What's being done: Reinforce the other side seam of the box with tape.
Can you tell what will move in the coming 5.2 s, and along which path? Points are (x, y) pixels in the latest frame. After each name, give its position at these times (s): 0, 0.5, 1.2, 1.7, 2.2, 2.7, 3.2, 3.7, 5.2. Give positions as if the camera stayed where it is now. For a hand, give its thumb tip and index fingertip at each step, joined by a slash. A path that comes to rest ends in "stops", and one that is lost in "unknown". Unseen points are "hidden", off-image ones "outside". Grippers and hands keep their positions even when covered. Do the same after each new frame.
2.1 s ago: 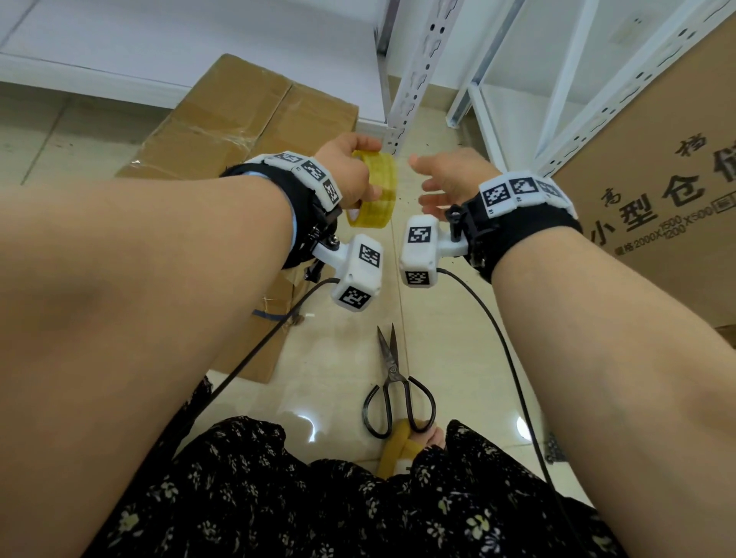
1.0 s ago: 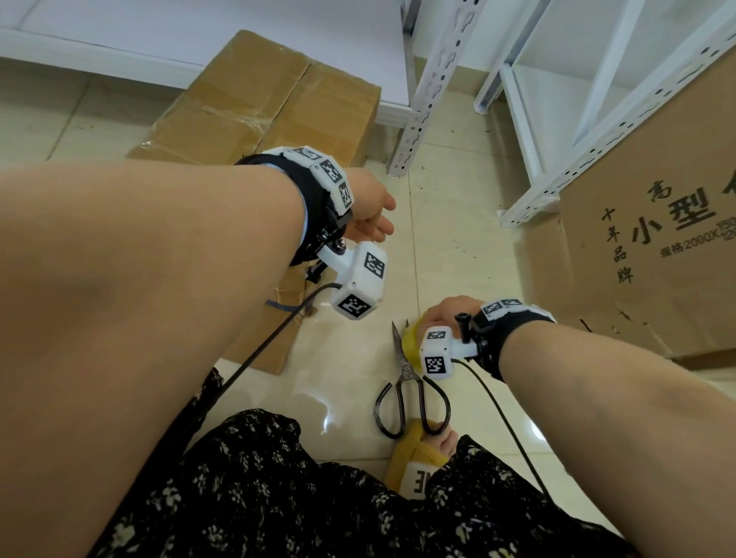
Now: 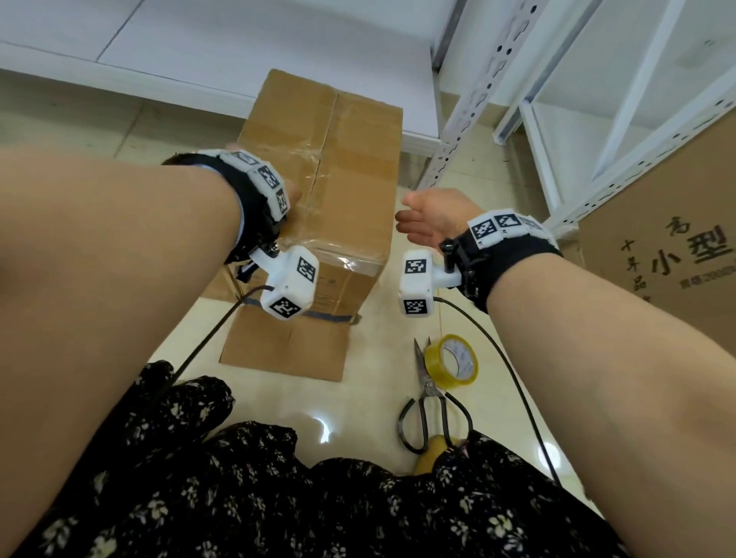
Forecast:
small taped cardboard box: (316, 201) (325, 203) (329, 201) (329, 201) (329, 201) (329, 201) (329, 201) (329, 199) (360, 200)
left hand: (290, 192)/(260, 172) (374, 253)/(372, 235) (370, 248)/(374, 234) (368, 249)/(376, 236) (367, 247)/(374, 236) (367, 247)/(375, 236) (369, 247)/(377, 236) (374, 236)/(382, 231) (294, 262)/(285, 256)
right hand: (407, 202)/(399, 209) (402, 251)/(403, 262) (391, 265)/(381, 279) (378, 268)/(404, 275) (372, 271)/(405, 281) (371, 266)/(401, 284) (369, 267)/(393, 291) (409, 270)/(423, 269) (330, 235)/(346, 233)

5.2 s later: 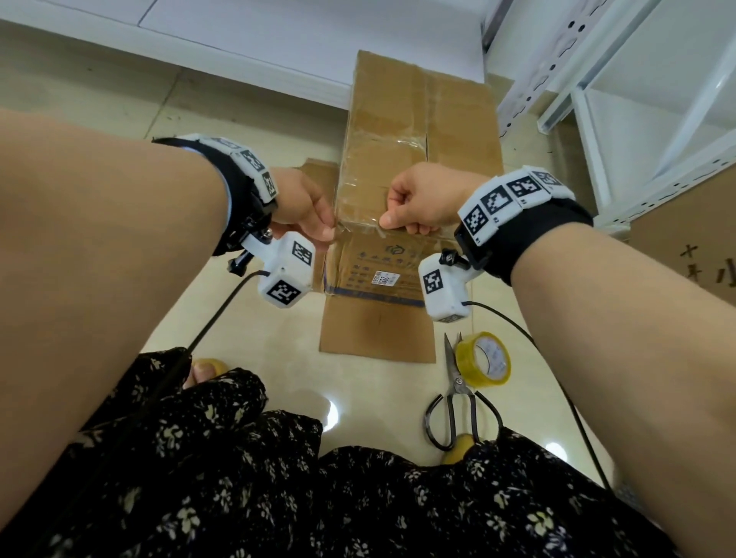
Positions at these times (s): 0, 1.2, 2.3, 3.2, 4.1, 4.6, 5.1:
left hand: (343, 249)/(331, 241) (349, 245)/(335, 236) (361, 235)/(337, 236) (317, 212)/(314, 214) (398, 230)/(398, 185) (387, 231)/(401, 201) (376, 235)/(390, 186)
right hand: (379, 222)/(395, 221) (378, 226)/(396, 220) (371, 226)/(390, 218) (378, 230)/(396, 218) (398, 229)/(407, 224) (404, 230)/(423, 224) (386, 228)/(419, 225)

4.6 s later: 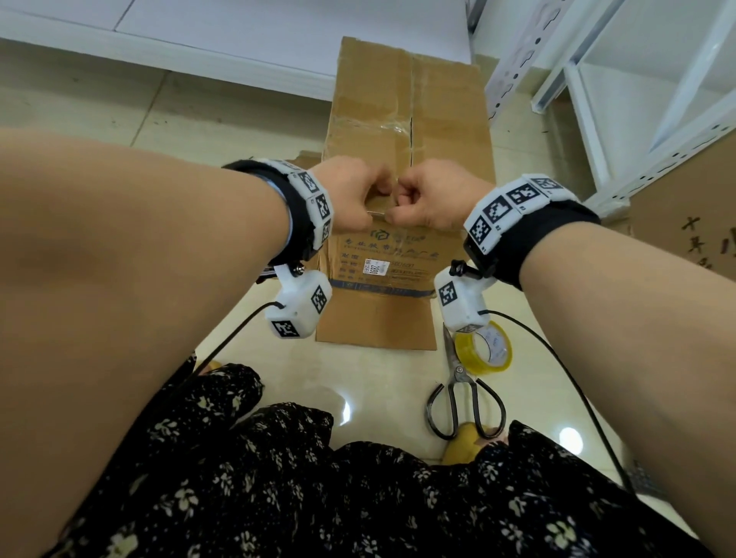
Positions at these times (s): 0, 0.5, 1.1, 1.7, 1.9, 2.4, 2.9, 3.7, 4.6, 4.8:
left hand: (370, 221)/(383, 189) (359, 225)/(371, 174) (390, 216)/(390, 180) (409, 220)/(409, 205) (417, 219)/(413, 198) (421, 223)/(421, 207) (453, 234)/(428, 209) (454, 230)/(456, 224) (441, 222)/(459, 216) (462, 229)/(458, 213)
right hand: (387, 218)/(406, 211) (369, 217)/(402, 212) (405, 205)/(419, 203) (413, 231)/(431, 218) (412, 228)/(428, 215) (435, 226)/(453, 220) (460, 208)/(472, 214) (466, 242)/(486, 226) (460, 242)/(499, 226) (461, 244)/(498, 227)

